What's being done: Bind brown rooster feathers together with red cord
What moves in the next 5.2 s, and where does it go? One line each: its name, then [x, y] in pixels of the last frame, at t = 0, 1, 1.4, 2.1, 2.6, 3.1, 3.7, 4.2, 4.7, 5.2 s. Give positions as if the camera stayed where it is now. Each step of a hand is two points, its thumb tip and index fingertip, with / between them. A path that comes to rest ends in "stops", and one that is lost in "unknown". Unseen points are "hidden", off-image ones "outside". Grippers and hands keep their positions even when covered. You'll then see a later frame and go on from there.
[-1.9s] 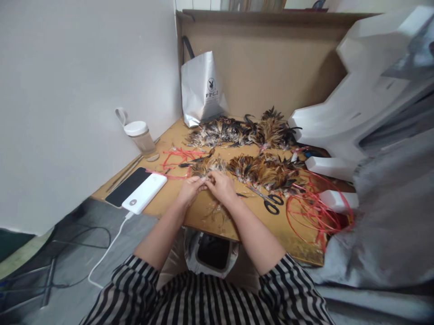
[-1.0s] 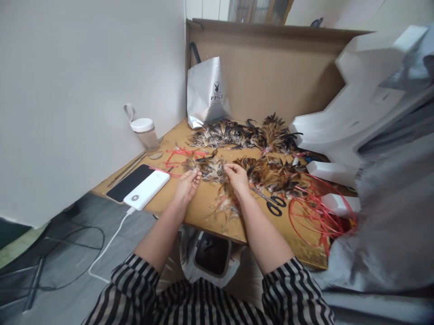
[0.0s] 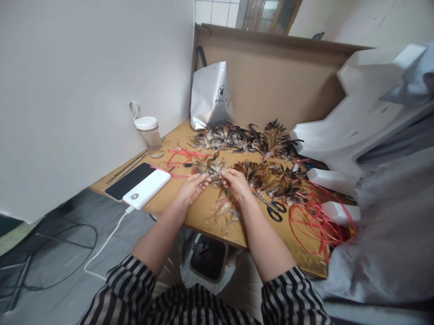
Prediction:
brown rooster feather bundle: [203, 168] [206, 169] [208, 171] [192, 165] [196, 167] [205, 170] [206, 170] stops
left hand: [207, 176]/[208, 176] [211, 177]/[211, 182] [214, 181]/[214, 186] [199, 171]/[201, 172] [202, 174]/[203, 173] [208, 180]/[209, 180] [209, 180]/[210, 180] [210, 181]/[211, 183] [211, 183]/[212, 185] [212, 183]/[211, 187]
right hand: [222, 172]/[221, 174] [217, 174]/[218, 177] [216, 175]/[217, 178] [214, 182]/[211, 178] [217, 179]/[214, 179] [221, 174]/[219, 174] [212, 176]/[212, 178] [218, 172]/[218, 177] [217, 172]/[217, 176] [211, 178]/[214, 180]

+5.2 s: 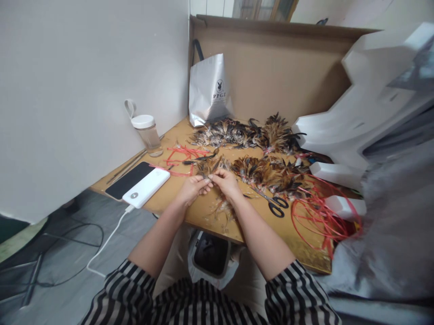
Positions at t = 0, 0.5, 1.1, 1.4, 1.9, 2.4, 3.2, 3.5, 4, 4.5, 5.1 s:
brown rooster feather bundle: [207, 169] [208, 169] [193, 165] [194, 165] [194, 165] [195, 165] [203, 166] [204, 168] stops
left hand: [211, 180]/[211, 184] [211, 181]/[210, 186] [199, 172]/[199, 172] [200, 172]/[200, 174] [200, 172]/[201, 173] [200, 173]/[201, 174] [208, 177]/[208, 179] [209, 178]/[209, 180] [208, 177]/[208, 181] [208, 179]/[208, 181] [210, 179]/[210, 184]
right hand: [209, 175]/[213, 177] [210, 176]/[214, 179] [223, 170]/[221, 170] [220, 171]/[217, 169] [220, 170]/[218, 172] [217, 174]/[217, 176] [213, 172]/[214, 176] [211, 174]/[212, 177] [210, 172]/[213, 177] [208, 175]/[211, 176] [209, 175]/[214, 178]

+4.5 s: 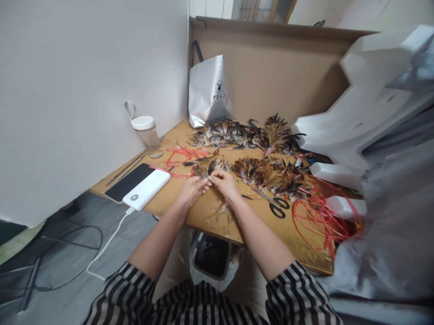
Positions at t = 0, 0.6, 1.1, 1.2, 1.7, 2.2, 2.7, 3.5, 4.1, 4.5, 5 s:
brown rooster feather bundle: [206, 170] [207, 169] [208, 168] [208, 169] [210, 169] [211, 170] [210, 170] [201, 168] [183, 168] [169, 171] [159, 174]
flat red cord strip: hidden hidden hidden hidden hidden hidden hidden hidden [189, 179] [189, 179] [177, 182]
left hand: [209, 180]/[209, 183] [211, 181]/[211, 185] [211, 182]/[210, 185] [210, 183]/[209, 185] [211, 184]/[211, 185] [213, 184]/[215, 186] [214, 184]/[214, 187] [206, 177]/[207, 179] [191, 177]/[193, 179] [180, 180]/[181, 181] [171, 181]/[173, 181]
right hand: [209, 176]/[212, 177] [210, 176]/[215, 179] [207, 178]/[213, 181] [206, 180]/[213, 182] [209, 178]/[212, 184] [211, 179]/[216, 184] [211, 180]/[213, 184] [221, 173]/[219, 173] [219, 175]/[217, 176] [206, 181]/[204, 182] [184, 187]/[183, 188]

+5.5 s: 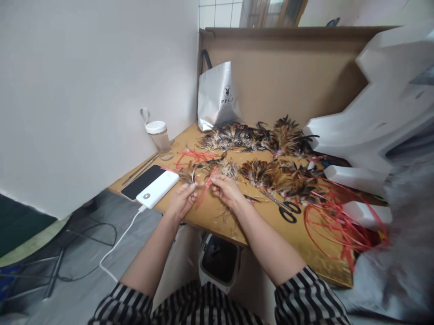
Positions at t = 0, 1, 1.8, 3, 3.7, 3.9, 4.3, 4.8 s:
brown rooster feather bundle: [191, 176] [198, 176] [201, 177] [196, 175] [195, 175] [193, 175] [183, 168] [180, 155]
flat red cord strip: [206, 187] [206, 191] [208, 198] [206, 201] [212, 193] [218, 191] [202, 180] [189, 184]
thin red cord strand: hidden hidden hidden hidden hidden hidden [234, 170] [245, 170]
left hand: [195, 186]/[197, 185] [204, 186]/[206, 186] [207, 189]/[208, 188] [202, 185]/[205, 184] [201, 185]/[203, 185] [200, 185]/[202, 184] [187, 179]/[186, 182] [183, 166]/[177, 171]
right hand: [210, 179]/[212, 181] [210, 181]/[210, 182] [208, 183]/[210, 185] [207, 186]/[207, 188] [208, 184]/[209, 185] [214, 179]/[213, 180] [247, 163]/[249, 165] [259, 159]/[260, 162]

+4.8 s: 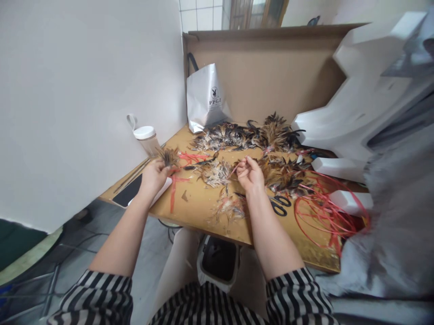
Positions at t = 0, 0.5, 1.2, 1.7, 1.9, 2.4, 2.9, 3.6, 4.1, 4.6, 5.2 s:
brown rooster feather bundle: [169, 158] [211, 171] [200, 169] [204, 173] [206, 175] [200, 169] [207, 177] [204, 175] [207, 171] [209, 173] [205, 176]
thin red cord strand: [235, 169] [223, 173] [212, 172] [208, 180] [207, 185] [208, 178] [210, 186] [204, 187] [208, 183] [209, 185] [205, 188]
left hand: [173, 169]/[168, 174] [217, 182]/[218, 181] [206, 177]/[206, 178] [211, 190]/[210, 192] [213, 200]/[211, 202] [202, 177]/[202, 179] [212, 197]/[210, 203] [207, 192]/[206, 197] [207, 186]/[206, 186] [210, 188]/[210, 187] [202, 188]/[202, 192]
right hand: [247, 157]/[248, 159] [227, 163]/[227, 164] [221, 167]/[221, 168] [211, 176]/[210, 179] [207, 183]/[208, 186] [211, 176]/[212, 179] [210, 180]/[212, 183] [206, 184]/[206, 187] [209, 179]/[210, 179] [208, 180]/[211, 183] [206, 183]/[207, 184]

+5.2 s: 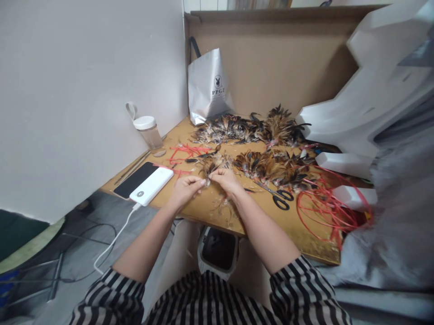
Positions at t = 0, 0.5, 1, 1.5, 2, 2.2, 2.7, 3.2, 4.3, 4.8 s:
brown rooster feather bundle: [208, 169] [208, 171] [205, 173] [204, 174] [204, 174] [204, 174] [204, 174] [205, 174] [207, 178] [206, 181]
right hand: [209, 176]/[210, 177] [210, 181]/[208, 184] [211, 183]/[210, 186] [206, 183]/[205, 185] [208, 185]/[205, 185] [209, 184]/[207, 187] [210, 183]/[209, 186] [209, 184]/[209, 186] [210, 185]/[205, 186] [210, 186]/[204, 186]

